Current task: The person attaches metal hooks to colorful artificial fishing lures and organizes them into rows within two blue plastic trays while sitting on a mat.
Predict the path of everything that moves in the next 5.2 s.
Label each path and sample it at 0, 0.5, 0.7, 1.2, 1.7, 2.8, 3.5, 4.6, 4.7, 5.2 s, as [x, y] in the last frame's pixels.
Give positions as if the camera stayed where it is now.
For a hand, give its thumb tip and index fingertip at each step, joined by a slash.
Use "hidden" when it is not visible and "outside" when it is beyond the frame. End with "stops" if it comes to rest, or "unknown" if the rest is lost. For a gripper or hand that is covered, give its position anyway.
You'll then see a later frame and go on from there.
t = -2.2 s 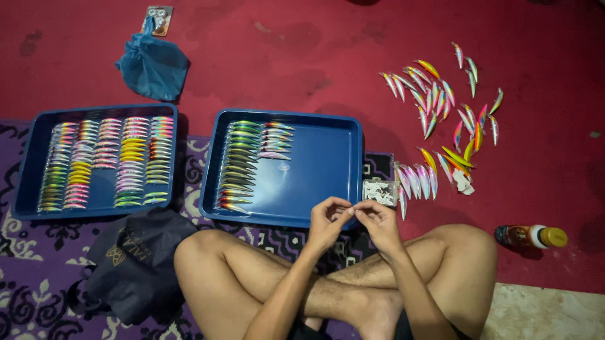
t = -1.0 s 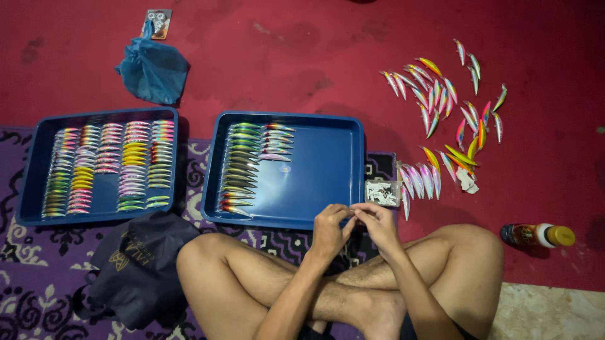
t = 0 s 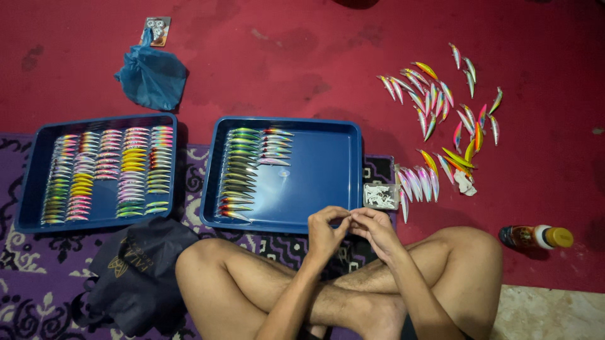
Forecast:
pink and white fishing lure: [405, 206] [405, 206] [405, 206] [405, 206] [405, 206] hidden [410, 246] [366, 223] [364, 221] [355, 213]
tiny white lure fitting: [351, 213] [352, 211] [361, 207] [387, 198] [458, 187] [473, 189] [450, 185] hidden hidden hidden
left hand: [351, 218]/[352, 217] [342, 211]/[344, 215] [353, 250]/[352, 249] [329, 254]/[330, 253] [360, 256]/[355, 261] [423, 231]/[428, 225] [397, 252]/[410, 244] [361, 219]/[361, 213] [359, 218]/[352, 205] [350, 214]/[348, 202]
right hand: [353, 215]/[349, 213] [356, 216]/[354, 212] [376, 203]/[374, 198] [391, 197]/[391, 192] [457, 191]/[459, 187] [475, 193]/[475, 190] [451, 191]/[452, 186] [369, 208]/[371, 203] [367, 208]/[369, 203] [365, 217]/[361, 214]

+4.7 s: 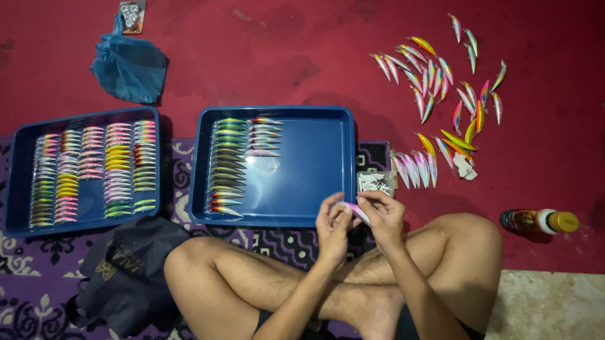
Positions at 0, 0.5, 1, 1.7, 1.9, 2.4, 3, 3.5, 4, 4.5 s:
pink and white fishing lure: [356, 211] [346, 204] [345, 200] [345, 201] [344, 200] [346, 203] [345, 202] [344, 203] [305, 198] [257, 162]
left hand: [350, 208]/[343, 194] [341, 204]/[338, 192] [343, 202]/[341, 189] [344, 201]/[342, 189] [343, 201]/[342, 189] [343, 199]/[340, 189] [343, 197]/[340, 188] [347, 201]/[338, 186] [300, 194]/[297, 186] [294, 197]/[289, 190]
right hand: [359, 196]/[361, 192] [355, 208]/[350, 206] [353, 205]/[348, 205] [354, 204]/[348, 204] [354, 205]/[348, 204] [350, 208]/[347, 202] [349, 206]/[353, 203] [347, 216]/[349, 203] [305, 206]/[305, 201] [264, 166]/[266, 161]

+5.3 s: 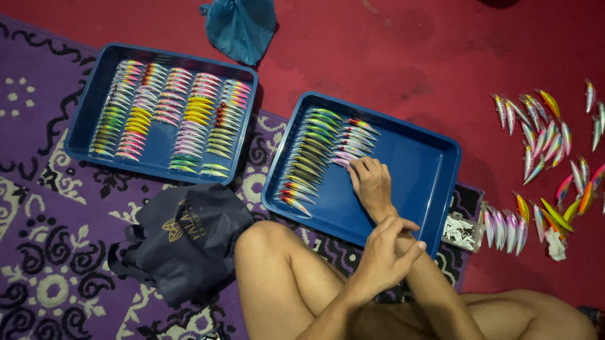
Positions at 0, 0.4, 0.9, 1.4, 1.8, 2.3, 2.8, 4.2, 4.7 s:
tiny white lure fitting: hidden hidden hidden hidden [466, 226] [458, 255] [456, 253] [446, 250] [457, 242]
left hand: [422, 242]/[417, 230] [423, 241]/[419, 230] [437, 253]/[433, 241] [449, 274]/[446, 259] [450, 271]/[448, 259] [462, 263]/[462, 255] [458, 259]/[463, 260] [457, 256]/[455, 259] [430, 286]/[428, 290]
right hand: [348, 169]/[352, 166] [353, 174]/[357, 167] [471, 237]/[472, 232] [465, 234]/[462, 230] [467, 234]/[463, 230] [456, 259]/[456, 252] [451, 261]/[454, 246] [439, 252]/[436, 247] [460, 247]/[458, 242]

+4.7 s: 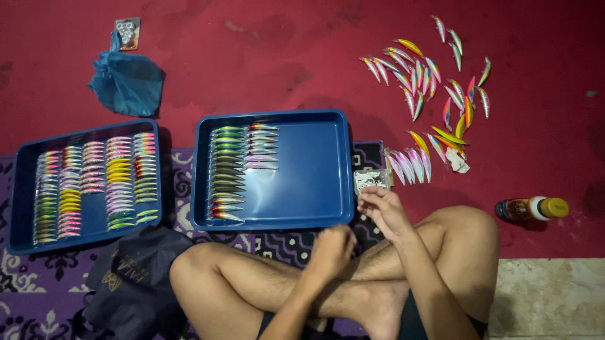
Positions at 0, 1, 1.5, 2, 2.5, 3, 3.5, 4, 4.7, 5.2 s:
pink and white fishing lure: [415, 166] [415, 166] [415, 166] [417, 166] [414, 159] [362, 216] [337, 213] [338, 209] stops
tiny white lure fitting: [360, 192] [457, 167] [459, 166] [459, 167] [458, 167] [375, 194] hidden hidden hidden hidden
left hand: [351, 238]/[350, 241] [397, 219]/[396, 206] [419, 173]/[417, 147] [414, 163]/[410, 150] [417, 157]/[413, 149] [355, 205]/[351, 194] [333, 212]/[330, 200] [333, 208]/[330, 197] [334, 207]/[333, 197] [338, 207]/[333, 197]
right hand: [363, 195]/[361, 191] [457, 172]/[457, 169] [460, 171]/[460, 166] [460, 172]/[460, 167] [458, 172]/[458, 168] [375, 199]/[376, 191] [343, 216]/[339, 213] [346, 213]/[344, 208] stops

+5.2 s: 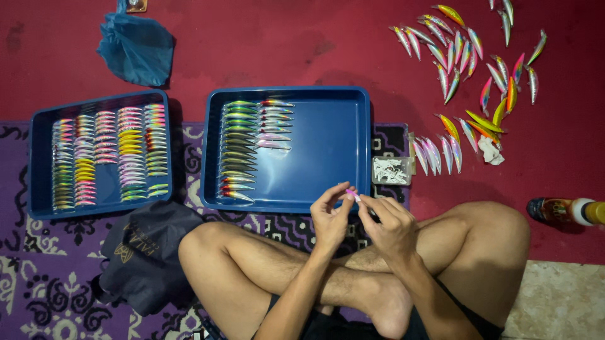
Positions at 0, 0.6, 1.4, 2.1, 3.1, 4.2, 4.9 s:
pink and white fishing lure: [354, 195] [351, 194] [355, 197] [353, 197] [346, 200] [269, 152] [268, 153]
left hand: [353, 194]/[349, 182] [351, 192]/[344, 181] [355, 194]/[348, 182] [355, 194]/[347, 181] [336, 191]/[331, 181] [297, 188]/[298, 186] [298, 190]/[301, 187]
right hand: [361, 200]/[359, 198] [361, 200]/[357, 196] [358, 200]/[359, 192] [358, 205]/[359, 193] [340, 209]/[343, 197] [271, 157]/[272, 152] [266, 158]/[267, 152]

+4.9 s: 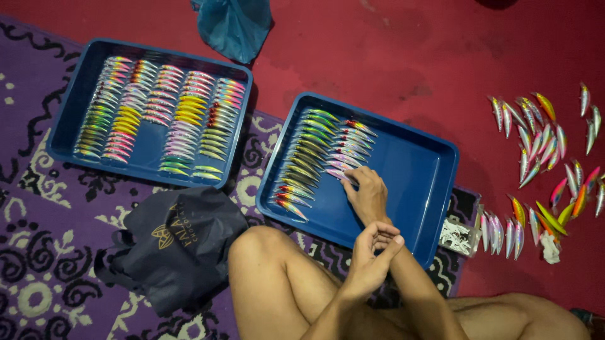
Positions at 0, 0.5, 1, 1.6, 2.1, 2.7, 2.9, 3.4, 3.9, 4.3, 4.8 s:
tiny white lure fitting: hidden hidden hidden hidden [465, 235] [474, 236] [474, 246] [466, 246] [452, 257] [445, 257] [438, 262]
left hand: [401, 237]/[399, 234] [404, 237]/[401, 233] [411, 244]/[407, 240] [444, 282]/[437, 273] [445, 281]/[438, 273] [449, 282]/[442, 274] [449, 272]/[444, 267] [454, 273]/[451, 269] [463, 271]/[463, 266] [453, 267]/[454, 267] [446, 270]/[446, 271]
right hand: [343, 181]/[345, 175] [343, 180]/[346, 172] [398, 207]/[396, 204] [455, 241]/[458, 235] [465, 241]/[466, 228] [473, 246]/[473, 232] [471, 254]/[474, 243] [465, 248]/[470, 239] [448, 257]/[443, 251] [448, 259]/[439, 252] [437, 261]/[430, 256]

